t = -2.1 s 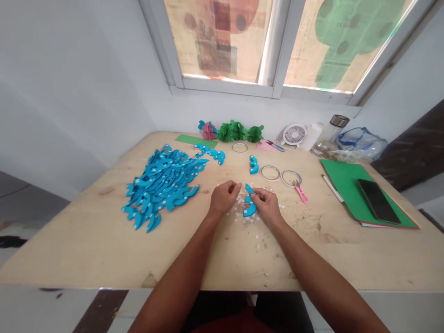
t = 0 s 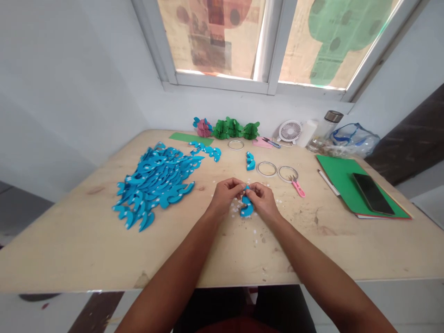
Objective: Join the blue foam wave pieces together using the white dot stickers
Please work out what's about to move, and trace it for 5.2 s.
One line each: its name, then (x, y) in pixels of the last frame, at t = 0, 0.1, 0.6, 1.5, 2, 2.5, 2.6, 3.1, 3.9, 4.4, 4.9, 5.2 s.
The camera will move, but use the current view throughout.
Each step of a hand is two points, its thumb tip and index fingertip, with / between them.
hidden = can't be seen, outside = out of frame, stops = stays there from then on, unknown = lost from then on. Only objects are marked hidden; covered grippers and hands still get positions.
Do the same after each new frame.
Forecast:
blue foam wave piece: (246, 201) (247, 201) (245, 200) (248, 195) (254, 190) (248, 184) stops
left hand: (246, 186)/(244, 189) (246, 186)/(245, 189) (244, 184)/(242, 187) (240, 182)/(239, 181) (254, 194)/(252, 185) (250, 189)/(246, 180) (250, 189)/(247, 180) (249, 188)/(246, 182) (245, 185)/(244, 179) (247, 187)/(250, 188) (244, 187)/(246, 190) (245, 188)/(246, 191)
right hand: (246, 191)/(245, 193) (246, 191)/(246, 194) (246, 192)/(244, 194) (250, 188)/(248, 192) (256, 184)/(252, 185) (251, 187)/(249, 187) (251, 188)/(249, 187) (249, 188)/(248, 187) (248, 188)/(248, 190) (249, 190)/(248, 190) stops

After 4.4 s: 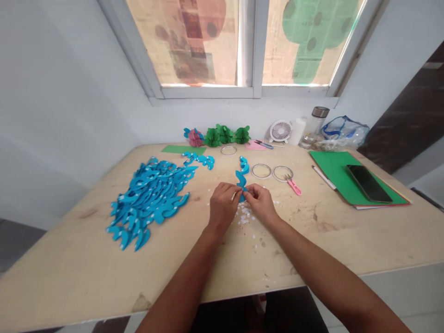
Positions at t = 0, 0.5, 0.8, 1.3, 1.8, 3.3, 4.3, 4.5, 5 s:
left hand: (240, 191)/(244, 192) (238, 192)/(241, 195) (239, 192)/(241, 195) (239, 192)/(241, 195) (238, 193)/(241, 195) (240, 193)/(242, 188) (230, 188)/(235, 192) (235, 190)/(237, 187) (239, 193)/(241, 190)

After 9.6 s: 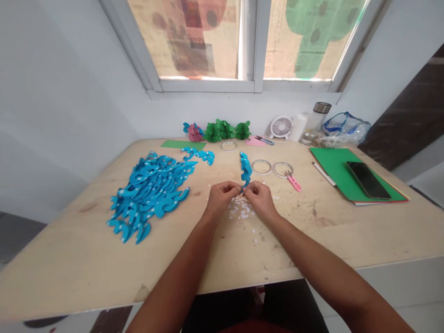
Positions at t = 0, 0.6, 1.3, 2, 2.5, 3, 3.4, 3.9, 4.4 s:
blue foam wave piece: (246, 176) (247, 176) (246, 176) (248, 176) (248, 176) (248, 175) (252, 176) (249, 175) (234, 171)
left hand: (242, 189)/(243, 191) (242, 190)/(243, 192) (242, 189)/(242, 191) (242, 190)/(243, 192) (242, 190)/(244, 191) (239, 189)/(242, 188) (240, 189)/(243, 188) (241, 189)/(244, 190) (233, 182)/(234, 184)

